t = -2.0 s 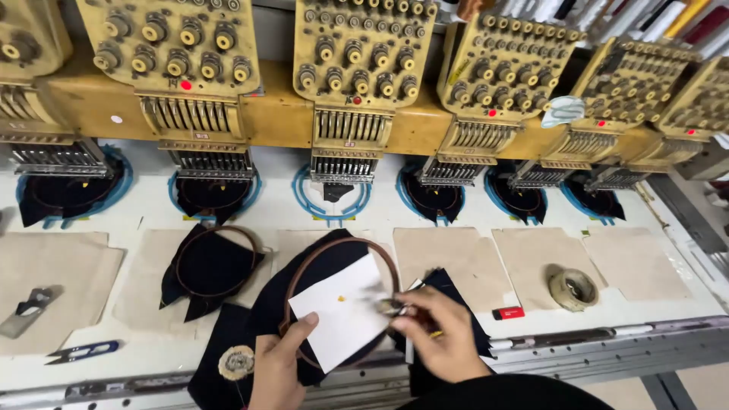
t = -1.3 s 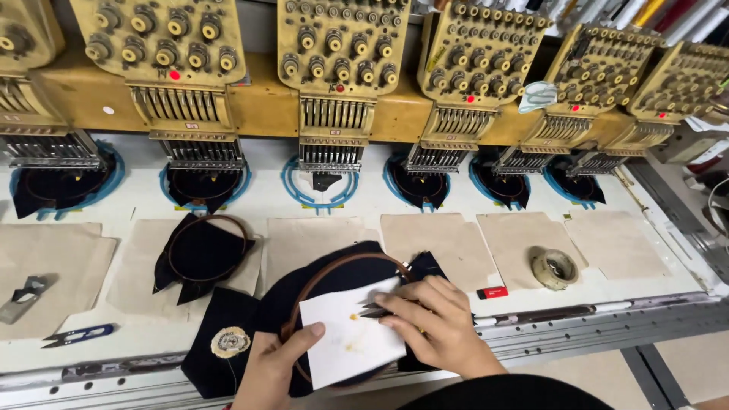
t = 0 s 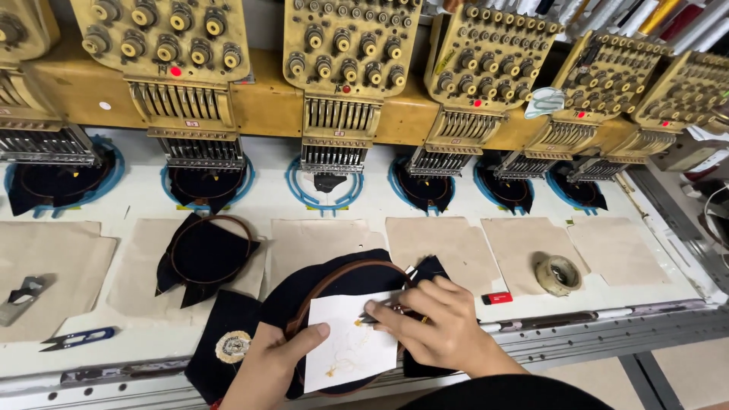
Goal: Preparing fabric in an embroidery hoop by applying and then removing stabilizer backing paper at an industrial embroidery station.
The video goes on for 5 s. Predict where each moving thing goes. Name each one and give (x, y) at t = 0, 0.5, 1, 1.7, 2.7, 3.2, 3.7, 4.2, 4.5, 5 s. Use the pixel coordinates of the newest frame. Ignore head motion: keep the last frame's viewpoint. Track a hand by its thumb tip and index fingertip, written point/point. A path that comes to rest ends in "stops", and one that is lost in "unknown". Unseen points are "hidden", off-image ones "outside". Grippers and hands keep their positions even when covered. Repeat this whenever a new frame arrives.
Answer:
left hand: (324, 324)/(284, 341) (329, 329)/(344, 282) (326, 324)/(327, 308) (324, 320)/(290, 335) (321, 324)/(296, 342) (322, 320)/(313, 298) (322, 327)/(283, 354) (320, 329)/(283, 357) (323, 329)/(310, 284) (318, 326)/(286, 349)
right hand: (380, 321)/(369, 305) (370, 324)/(358, 321) (375, 315)/(358, 309) (376, 315)/(365, 300) (367, 315)/(357, 300) (385, 304)/(359, 298) (372, 316)/(362, 298) (373, 316)/(363, 300) (386, 312)/(361, 305) (372, 319)/(361, 296)

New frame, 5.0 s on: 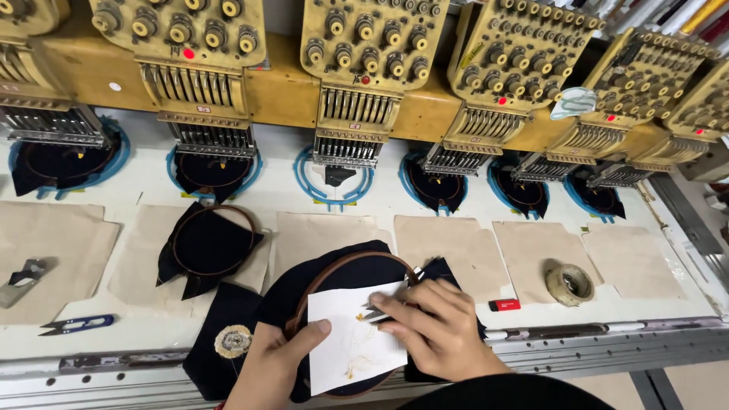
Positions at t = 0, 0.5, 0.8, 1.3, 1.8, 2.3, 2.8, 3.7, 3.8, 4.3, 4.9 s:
brown embroidery hoop with navy fabric and white backing paper: (355, 323) (353, 314) (350, 314) (353, 319) (354, 321) (352, 325) (339, 295) (345, 295) (344, 294) stops
red-handled thread snips: (387, 313) (385, 314) (392, 341) (385, 319) (392, 308) (390, 318) (400, 302) (389, 320) stops
left hand: (325, 322)/(293, 344) (324, 322)/(307, 292) (320, 320)/(312, 295) (325, 328)/(303, 299) (324, 330)/(302, 308) (328, 332)/(326, 281) (314, 346)/(308, 313) (303, 311)/(296, 279) (303, 310)/(301, 273) (320, 340)/(314, 317) (311, 321)/(303, 308)
right hand: (386, 322)/(375, 298) (375, 315)/(368, 303) (374, 352)/(367, 345) (372, 317)/(368, 314) (384, 318)/(376, 295) (380, 320)/(370, 310) (390, 315)/(396, 290) (373, 323)/(377, 298) (372, 321)/(376, 298) (374, 319)/(373, 304) (378, 315)/(374, 302)

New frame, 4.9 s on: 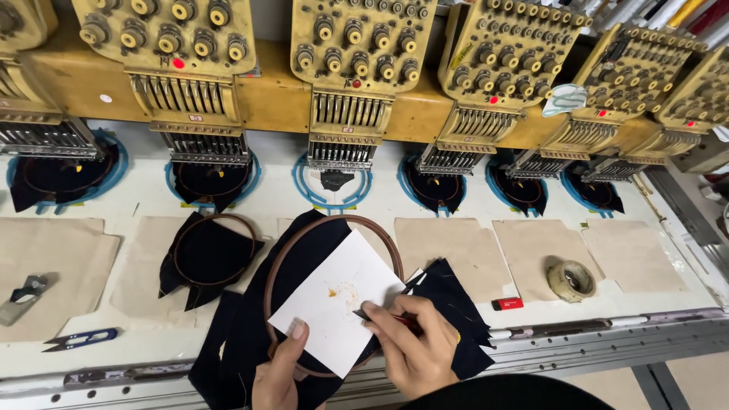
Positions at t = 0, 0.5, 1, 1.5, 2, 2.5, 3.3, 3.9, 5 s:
brown embroidery hoop with navy fabric and white backing paper: (334, 296) (334, 293) (333, 295) (331, 297) (331, 297) (338, 301) (338, 296) (342, 298) (347, 311)
red-handled thread snips: (386, 318) (386, 315) (387, 311) (385, 312) (390, 304) (390, 307) (392, 309) (396, 311) (403, 310)
left hand: (307, 325)/(299, 312) (315, 332)/(308, 316) (308, 327)/(302, 314) (312, 340)/(304, 327) (317, 343)/(316, 326) (328, 338)/(323, 333) (328, 343)/(323, 331) (330, 336)/(329, 335) (325, 345)/(321, 341)
right hand: (373, 317)/(368, 304) (373, 317)/(372, 301) (375, 316)/(375, 296) (371, 316)/(371, 295) (378, 311)/(375, 288) (376, 306)/(372, 296) (379, 311)/(376, 294) (381, 309)/(377, 296) (393, 313)/(380, 301)

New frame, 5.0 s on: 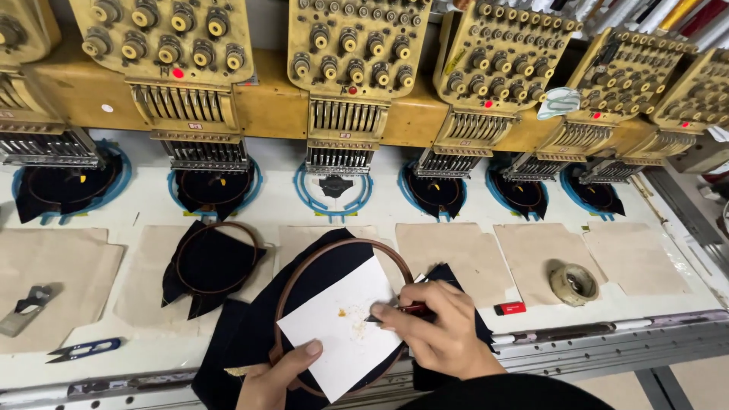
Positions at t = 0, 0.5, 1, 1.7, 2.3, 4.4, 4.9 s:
left hand: (322, 352)/(319, 348) (320, 357)/(318, 347) (319, 366)/(309, 347) (333, 339)/(320, 341) (326, 363)/(315, 367) (327, 371)/(320, 367) (324, 389)/(319, 368)

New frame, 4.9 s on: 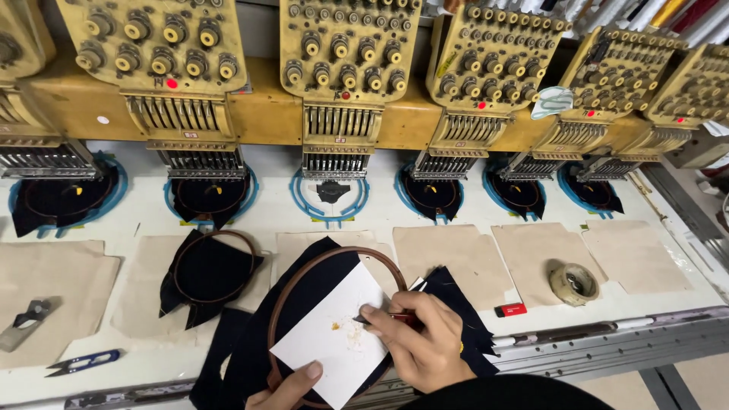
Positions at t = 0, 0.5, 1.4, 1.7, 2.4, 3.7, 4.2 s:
brown embroidery hoop with navy fabric and white backing paper: (337, 327) (340, 329) (346, 335) (346, 339) (351, 323) (353, 338) (341, 344)
red-handled thread snips: (386, 321) (388, 323) (396, 325) (404, 326) (392, 316) (396, 345) (388, 356)
right hand: (376, 319)/(366, 306) (389, 317)/(366, 313) (395, 322)/(374, 313) (394, 329)/(383, 320) (378, 325)/(378, 298) (383, 352)/(383, 321) (380, 362)/(376, 334)

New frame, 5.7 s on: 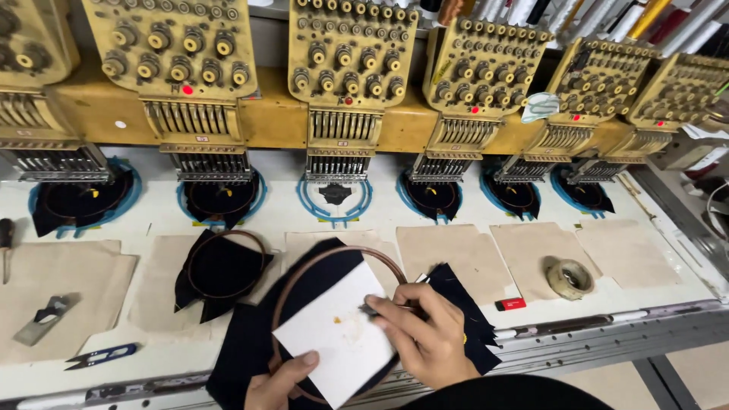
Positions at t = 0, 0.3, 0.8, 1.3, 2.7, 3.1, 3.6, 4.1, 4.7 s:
brown embroidery hoop with navy fabric and white backing paper: (338, 325) (330, 320) (326, 315) (332, 317) (334, 319) (336, 317) (340, 321) (342, 323) (349, 333)
red-handled thread snips: (392, 311) (382, 312) (376, 317) (378, 323) (384, 318) (386, 317) (387, 314) (389, 315) (383, 310)
left hand: (317, 356)/(308, 336) (307, 351)/(302, 337) (306, 346)/(299, 330) (309, 341)/(286, 310) (314, 345)/(298, 318) (316, 342)/(298, 315) (322, 353)/(316, 341) (321, 354)/(318, 344) (328, 357)/(310, 327)
right hand: (377, 319)/(371, 297) (374, 321)/(367, 297) (362, 325)/(361, 300) (366, 329)/(362, 308) (371, 325)/(368, 303) (373, 320)/(370, 300) (375, 320)/(371, 302) stops

